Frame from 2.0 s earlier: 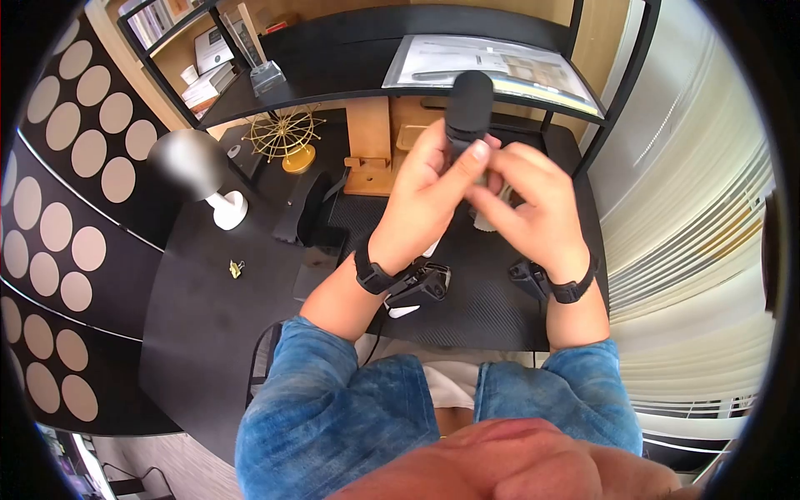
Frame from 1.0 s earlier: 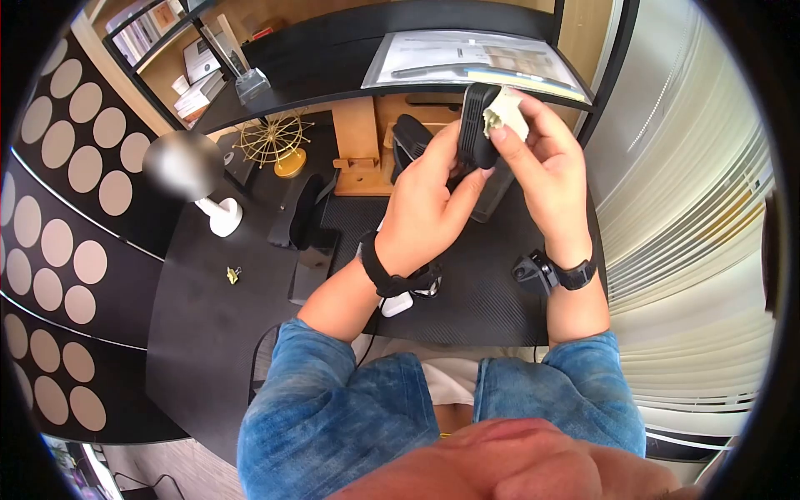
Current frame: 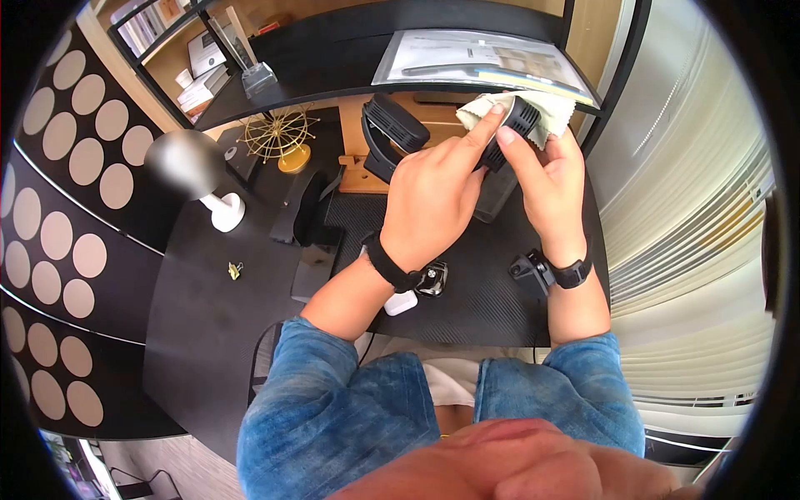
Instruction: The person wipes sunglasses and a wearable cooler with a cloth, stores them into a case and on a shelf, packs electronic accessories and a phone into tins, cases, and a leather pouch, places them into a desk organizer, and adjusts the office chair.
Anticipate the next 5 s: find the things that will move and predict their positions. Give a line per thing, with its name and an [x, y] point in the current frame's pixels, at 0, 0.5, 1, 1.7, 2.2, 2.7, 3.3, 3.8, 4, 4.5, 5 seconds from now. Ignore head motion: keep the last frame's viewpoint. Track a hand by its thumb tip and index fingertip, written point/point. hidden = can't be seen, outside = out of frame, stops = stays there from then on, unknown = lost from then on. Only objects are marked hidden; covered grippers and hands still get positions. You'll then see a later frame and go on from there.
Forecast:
black wearable neck cooler: [488, 140] [410, 136] [490, 147] [439, 188] [463, 199] [462, 174] [447, 169] [438, 158] [447, 178] [437, 193] [451, 189]
pale cleaning cloth: [525, 110] [502, 105] [546, 116] [522, 185] [540, 185] [541, 169] [533, 176] [513, 186] [516, 185] [507, 185] [510, 176]
left hand: [477, 174]/[496, 106] [474, 171]/[482, 110] [493, 184]/[503, 124] [372, 139]/[421, 83] [387, 115]/[451, 92] [366, 100]/[469, 96] [382, 116]/[444, 86] [365, 105]/[433, 95] [400, 106]/[478, 123] [412, 107]/[472, 138] [450, 130]/[486, 150]
right hand: [502, 134]/[506, 105] [529, 142]/[504, 115] [550, 107]/[529, 104] [482, 201]/[479, 140] [526, 122]/[514, 117] [548, 100]/[504, 111] [541, 107]/[499, 113] [503, 118]/[489, 131] [493, 140]/[476, 139] [481, 175]/[483, 168] [489, 167]/[489, 149]

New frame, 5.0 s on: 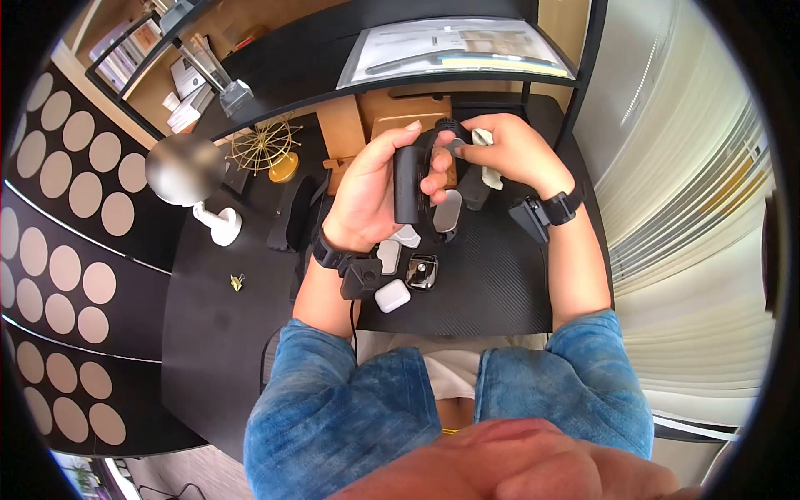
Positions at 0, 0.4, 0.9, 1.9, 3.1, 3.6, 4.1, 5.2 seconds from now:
black wearable neck cooler: [425, 181] [419, 174] [380, 172] [411, 183] [438, 181] [443, 186] [437, 186] [437, 184]
pale cleaning cloth: [488, 160] [502, 141] [439, 175] [466, 221] [485, 213] [488, 215] [478, 217] [475, 220]
left hand: [409, 123]/[453, 137] [384, 124]/[430, 132] [335, 146]/[370, 139] [374, 153]/[406, 154] [402, 160]/[413, 150] [406, 162]/[421, 162] [402, 161]/[418, 163] [400, 160]/[425, 166]
right hand: [463, 153]/[464, 136] [476, 116]/[475, 103] [425, 155]/[412, 147] [447, 212]/[452, 199] [479, 179]/[466, 195] [481, 180]/[474, 200] [469, 191]/[454, 192] [469, 190]/[455, 191]

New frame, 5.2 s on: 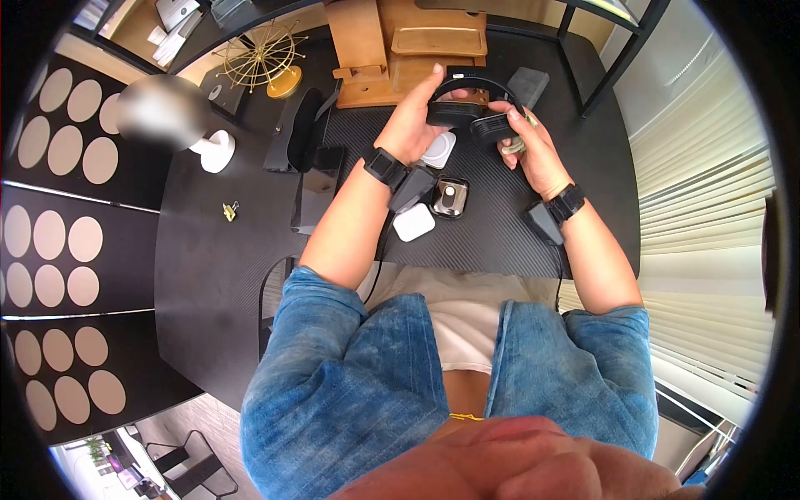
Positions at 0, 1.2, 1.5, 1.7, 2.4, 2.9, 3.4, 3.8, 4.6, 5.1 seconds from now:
black wearable neck cooler: [472, 100] [478, 95] [477, 96] [477, 96] [476, 97] [473, 97] [467, 91] [478, 50] [491, 8] [494, 10]
left hand: [431, 69]/[458, 79] [438, 70]/[455, 71] [437, 70]/[456, 71] [434, 69]/[456, 74] [450, 79]/[448, 66] [450, 84]/[449, 70] [440, 75]/[445, 72] [455, 33]/[459, 35] outside outside/[485, 4]
right hand: [512, 111]/[491, 111] [497, 119]/[490, 103] [495, 121]/[488, 103] [495, 121]/[487, 106] [510, 108]/[485, 112] [510, 106]/[487, 108] [511, 106]/[486, 110] [536, 98]/[496, 101] [513, 104]/[486, 112] [498, 113]/[482, 117]

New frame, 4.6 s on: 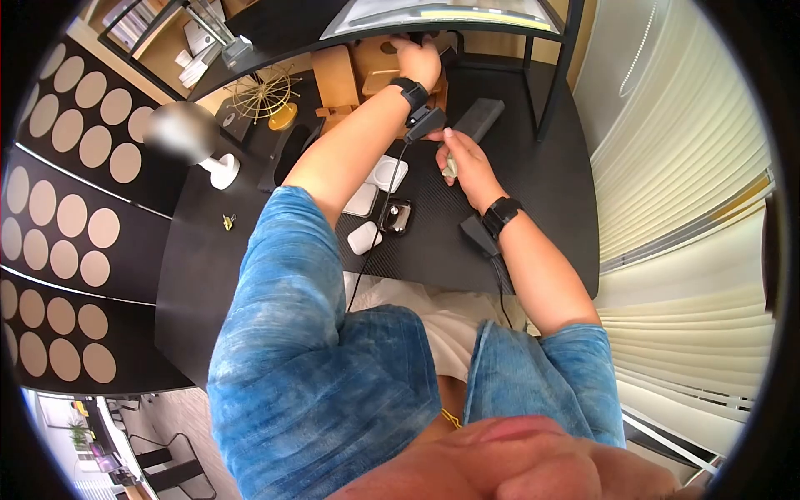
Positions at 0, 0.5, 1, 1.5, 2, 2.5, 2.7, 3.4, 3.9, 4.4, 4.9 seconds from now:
black wearable neck cooler: [446, 46] [447, 48] [437, 45] [430, 44] [424, 52] [415, 61] stops
pale cleaning cloth: [450, 165] [447, 166] [448, 165] [447, 165] [448, 164] [447, 165] [445, 167] [444, 165] [442, 167] [440, 158] [415, 158]
white magnetic battery pack: [389, 172] [389, 172] [389, 172] [389, 172] [389, 172] [389, 172] [389, 172] [377, 170] [380, 165] [389, 130] [403, 146]
left hand: [425, 34]/[402, 30] [438, 35]/[439, 43] [440, 36]/[435, 44] [443, 51]/[437, 55] [433, 66]/[429, 61] [374, 122]/[376, 108] [365, 157]/[366, 140] [380, 180]/[365, 148] [382, 167]/[369, 143] [385, 128]/[411, 125] [376, 122]/[423, 135]
right hand: [448, 130]/[429, 141] [437, 140]/[428, 145] [434, 142]/[426, 147] [433, 145]/[426, 148] [432, 147]/[426, 148] [431, 148]/[425, 150] [428, 151]/[422, 152] [427, 151]/[422, 151] [426, 151]/[421, 151] [450, 140]/[423, 142] [415, 166]/[415, 156]

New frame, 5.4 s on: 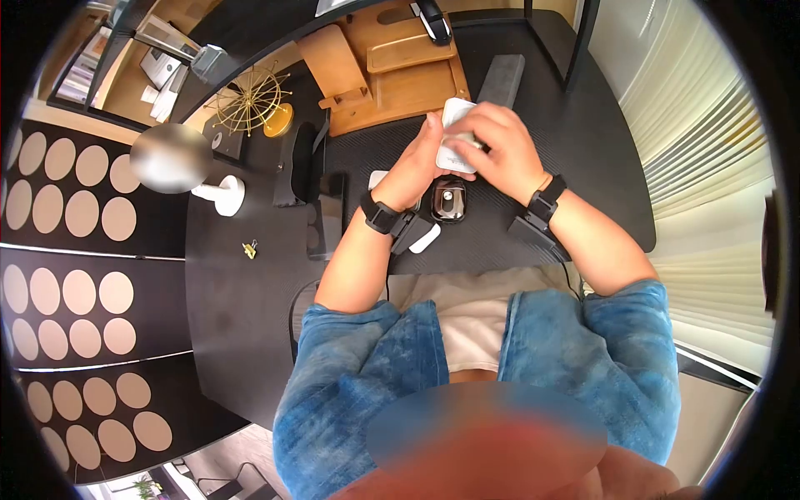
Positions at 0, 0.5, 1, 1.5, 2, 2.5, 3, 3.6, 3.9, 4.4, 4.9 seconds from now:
pale cleaning cloth: [462, 141] [456, 144] [468, 129] [468, 129] [476, 144] [452, 202] [472, 161] [483, 143] [487, 137] [483, 148] [486, 164]
white magnetic battery pack: [458, 134] [437, 113] [424, 115] [435, 137] [440, 131] [375, 113] [380, 112] [421, 119] [443, 136] [444, 136] [435, 129]
grey metal tin: [379, 181] [379, 181] [379, 181] [379, 181] [379, 181] [406, 188] [425, 162] [445, 144] [452, 150] [455, 150] [460, 141]
left hand: [427, 113]/[467, 116] [419, 110]/[437, 98] [401, 105]/[425, 102] [423, 107]/[465, 133] [432, 113]/[448, 102] [361, 95]/[384, 101] [373, 95]/[383, 101] [422, 111]/[427, 102] [445, 128]/[451, 116] [446, 126]/[457, 120] [448, 125]/[448, 112]
right hand: [456, 144]/[459, 134] [456, 146]/[456, 137] [466, 132]/[467, 120] [471, 131]/[471, 119] [453, 148]/[449, 130] [435, 223]/[418, 198] [449, 172]/[452, 156] [456, 161]/[455, 111] [454, 148]/[456, 105] [456, 143]/[456, 106] [459, 138]/[459, 111]

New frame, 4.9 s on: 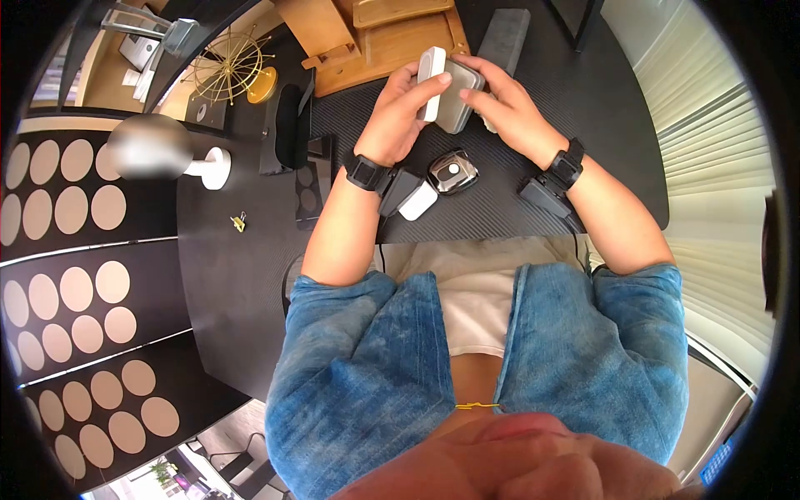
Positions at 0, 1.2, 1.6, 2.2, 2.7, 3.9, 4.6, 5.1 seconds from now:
pale cleaning cloth: [489, 122] [493, 113] [495, 111] [494, 107] [495, 109] hidden [501, 113] [493, 124]
white magnetic battery pack: [430, 84] [444, 90] [444, 89] [438, 93] [441, 87] [440, 83] [467, 62] [460, 66]
grey metal tin: [459, 96] [475, 97] [477, 95] [470, 83] [470, 84] hidden [407, 65] [425, 73]
left hand: [444, 79]/[445, 66] [459, 90]/[437, 66] [459, 89]/[450, 70] [461, 96]/[441, 74] [461, 106]/[439, 71] [434, 71]/[443, 63] [390, 59]/[404, 51] [435, 72]/[440, 65]
right hand: [458, 94]/[457, 64] [475, 68]/[463, 80] [480, 64]/[464, 77] [481, 64]/[466, 77] [480, 65]/[465, 76] [455, 92]/[464, 67] [477, 64]/[475, 71] [465, 81]/[465, 75]

